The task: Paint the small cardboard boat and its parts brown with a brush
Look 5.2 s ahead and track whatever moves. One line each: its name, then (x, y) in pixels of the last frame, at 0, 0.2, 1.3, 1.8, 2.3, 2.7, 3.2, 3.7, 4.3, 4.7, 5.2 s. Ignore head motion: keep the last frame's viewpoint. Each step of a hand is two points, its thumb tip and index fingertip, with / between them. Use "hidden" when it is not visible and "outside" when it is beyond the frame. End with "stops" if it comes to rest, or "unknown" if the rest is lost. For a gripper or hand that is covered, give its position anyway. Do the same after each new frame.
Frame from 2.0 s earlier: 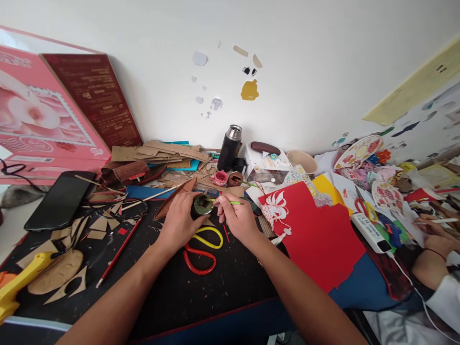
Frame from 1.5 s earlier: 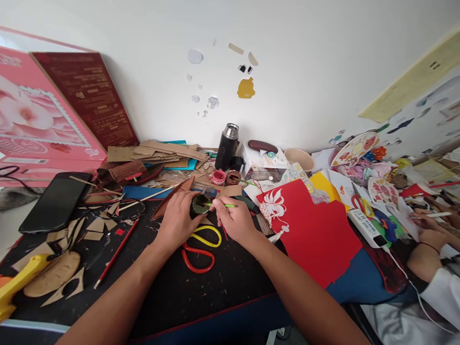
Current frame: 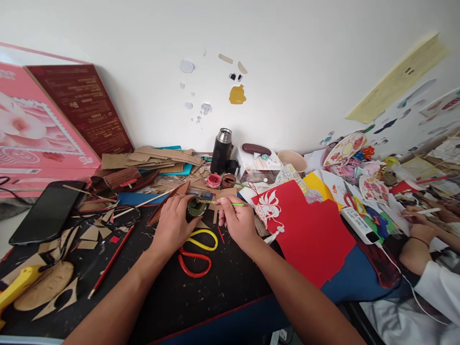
small green paint jar: (195, 207) (196, 207) (198, 208) (198, 209) (192, 207) (199, 201) (205, 198) stops
green-handled paintbrush: (223, 203) (223, 202) (228, 197) (231, 197) (229, 201) (237, 202) (253, 211) (235, 222) (225, 231) (215, 227) (208, 223)
small brown cardboard boat: (167, 202) (167, 202) (167, 202) (167, 202) (167, 202) (167, 202) (167, 202) (167, 202) (162, 212) (154, 208) (144, 192)
left hand: (197, 212)/(196, 197) (197, 213)/(197, 197) (198, 214)/(199, 197) (198, 214)/(198, 198) (197, 211)/(194, 196) (200, 208)/(196, 186) (192, 206)/(190, 184) (168, 223)/(144, 203) (160, 213)/(155, 208) (152, 209)/(148, 205) (151, 197)/(149, 192)
right hand: (222, 197)/(214, 206) (221, 196)/(213, 204) (233, 183)/(226, 196) (238, 184)/(230, 195) (235, 190)/(227, 203) (252, 189)/(238, 200) (262, 198)/(249, 209) (248, 206)/(237, 218) (239, 208)/(231, 226) (224, 204)/(218, 223) (213, 202)/(209, 214)

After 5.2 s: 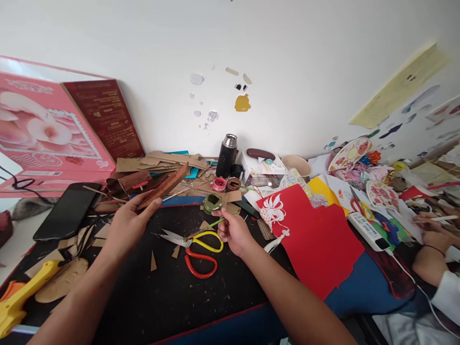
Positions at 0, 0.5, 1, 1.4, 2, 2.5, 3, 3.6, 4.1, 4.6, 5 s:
green-handled paintbrush: (214, 224) (206, 217) (202, 209) (205, 218) (216, 204) (220, 210) (211, 213) (221, 208) (220, 208) (216, 210) (216, 211)
small brown cardboard boat: (162, 189) (153, 185) (138, 180) (154, 198) (194, 204) (208, 214) (210, 217) (211, 218) (214, 219) stops
left hand: (162, 197)/(159, 194) (162, 202)/(161, 199) (155, 200)/(157, 200) (157, 202)/(159, 205) (164, 205)/(163, 207) stops
right hand: (219, 203)/(215, 215) (212, 199)/(209, 209) (208, 190)/(206, 203) (222, 198)/(218, 214) (235, 189)/(220, 205) (223, 200)/(208, 206) (212, 207)/(198, 213) (222, 199)/(208, 203) (221, 200)/(207, 205) (217, 202)/(203, 207) (217, 202)/(204, 208)

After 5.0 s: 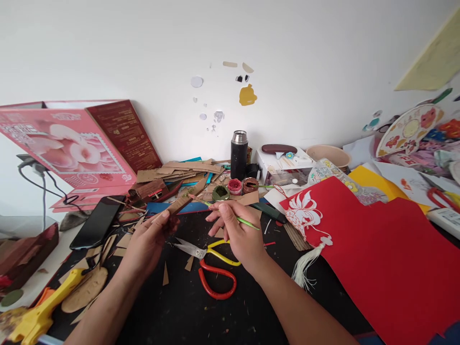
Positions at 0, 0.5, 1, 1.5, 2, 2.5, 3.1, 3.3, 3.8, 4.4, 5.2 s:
green-handled paintbrush: (224, 212) (233, 207) (235, 208) (241, 205) (243, 204) (243, 204) (241, 206) (243, 202) (237, 206) (238, 206) (243, 204)
right hand: (223, 201)/(211, 210) (230, 194)/(218, 203) (232, 194)/(219, 203) (236, 191)/(223, 199) (240, 188)/(226, 196) (239, 189)/(225, 197) (237, 190)/(223, 199) (240, 187)/(227, 196) (234, 193)/(221, 201) (236, 192)/(223, 202) (240, 190)/(226, 199)

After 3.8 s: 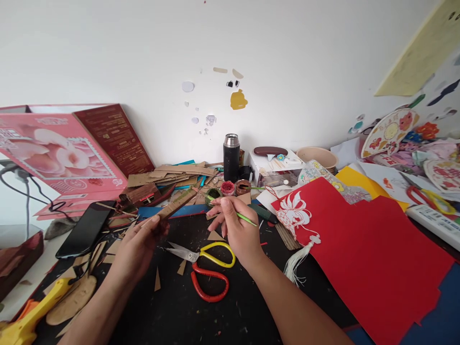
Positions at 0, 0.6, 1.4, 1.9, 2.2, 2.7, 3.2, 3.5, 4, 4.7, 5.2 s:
green-handled paintbrush: (228, 209) (229, 208) (233, 207) (235, 205) (233, 205) (241, 203) (235, 205) (230, 209) (233, 208) (212, 219) (202, 225)
right hand: (224, 195)/(212, 204) (226, 194)/(214, 205) (230, 193)/(217, 202) (234, 190)/(220, 199) (231, 191)/(218, 201) (237, 188)/(225, 195) (233, 190)/(220, 199) (227, 195)/(214, 205) (228, 194)/(216, 204) (207, 212)/(197, 222) (199, 220)/(189, 228)

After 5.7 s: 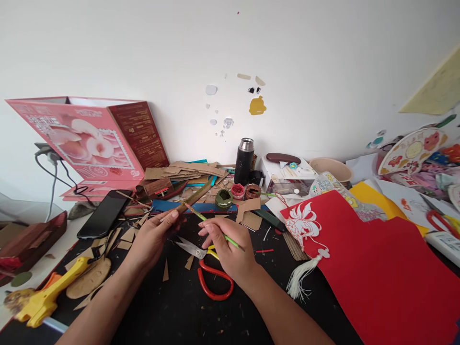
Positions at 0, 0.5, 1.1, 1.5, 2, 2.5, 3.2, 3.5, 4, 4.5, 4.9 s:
green-handled paintbrush: (213, 225) (214, 226) (219, 223) (227, 216) (221, 222) (236, 218) (236, 216) (239, 214) (239, 215) (216, 225) (216, 225)
right hand: (210, 223)/(199, 228) (210, 224)/(198, 228) (215, 220)/(202, 224) (224, 210)/(211, 216) (216, 218)/(204, 223) (229, 207)/(218, 214) (230, 207)/(218, 213) (234, 204)/(222, 208) (232, 205)/(221, 210) (212, 223)/(200, 229) (211, 223)/(200, 228)

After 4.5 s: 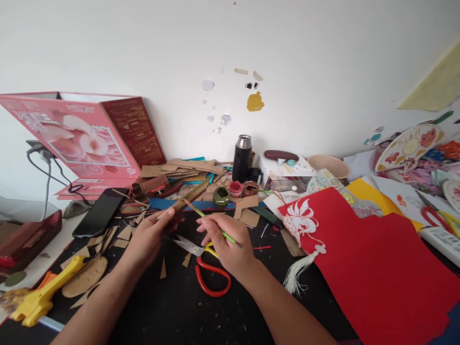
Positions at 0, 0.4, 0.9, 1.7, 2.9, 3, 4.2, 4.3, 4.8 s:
left hand: (177, 208)/(180, 218) (177, 209)/(181, 218) (179, 209)/(179, 220) (179, 208)/(180, 221) (184, 215)/(181, 207) (183, 217)/(181, 208) (180, 209)/(185, 209) (176, 206)/(185, 215) (177, 209)/(184, 214)
right hand: (208, 221)/(197, 226) (207, 220)/(196, 226) (204, 224)/(193, 229) (216, 212)/(205, 217) (213, 215)/(203, 220) (212, 215)/(202, 220) (210, 216)/(201, 224) stops

